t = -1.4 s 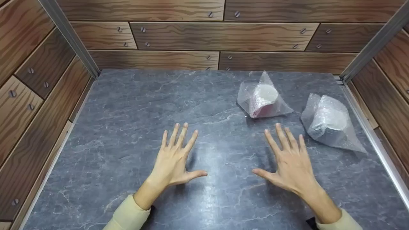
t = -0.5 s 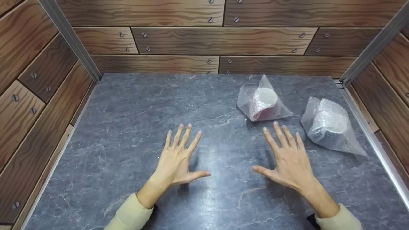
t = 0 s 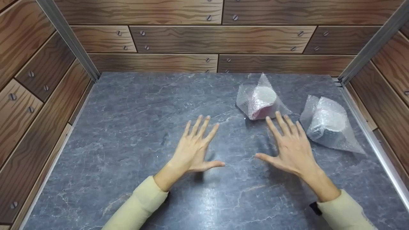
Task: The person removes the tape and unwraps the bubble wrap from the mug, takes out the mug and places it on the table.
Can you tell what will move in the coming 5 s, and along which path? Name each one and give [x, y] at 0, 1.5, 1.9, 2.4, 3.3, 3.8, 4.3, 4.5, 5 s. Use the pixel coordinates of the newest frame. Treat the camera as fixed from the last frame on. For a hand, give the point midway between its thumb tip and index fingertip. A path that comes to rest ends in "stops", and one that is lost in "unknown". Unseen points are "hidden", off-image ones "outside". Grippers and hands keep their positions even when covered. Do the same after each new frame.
red mug in bubble wrap: [262, 103] [262, 103] [262, 103] [263, 102] [262, 103] [259, 105] [255, 108] [254, 109] [250, 112]
left hand: [227, 146] [261, 118] [263, 114] [263, 111] [260, 114] [257, 116] [253, 118] [252, 119] [248, 122]
right hand: [266, 139] [271, 112] [271, 109] [270, 108] [268, 110] [266, 112] [262, 114] [261, 115] [258, 117]

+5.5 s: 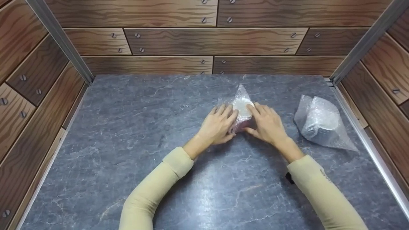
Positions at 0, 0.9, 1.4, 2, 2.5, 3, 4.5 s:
red mug in bubble wrap: [242, 114] [234, 123] [230, 127] [226, 131] [224, 135] stops
left hand: [241, 126] [233, 135] [230, 139] [227, 144] [225, 148] [225, 150] [218, 135]
right hand: [250, 120] [243, 128] [240, 132] [237, 136] [234, 139] [234, 140] [232, 143]

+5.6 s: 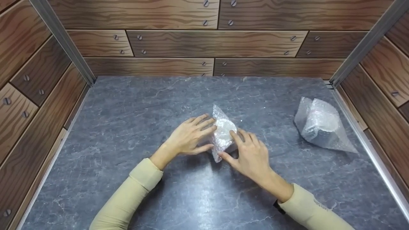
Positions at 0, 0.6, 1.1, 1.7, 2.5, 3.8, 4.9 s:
right hand: [230, 144] [230, 144] [231, 142] [233, 141] [235, 139] [238, 134] [237, 141]

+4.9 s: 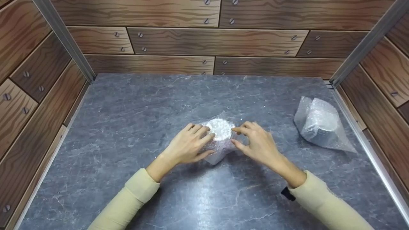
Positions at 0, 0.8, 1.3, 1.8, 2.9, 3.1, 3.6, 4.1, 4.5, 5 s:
right hand: [237, 139] [231, 138] [230, 137] stops

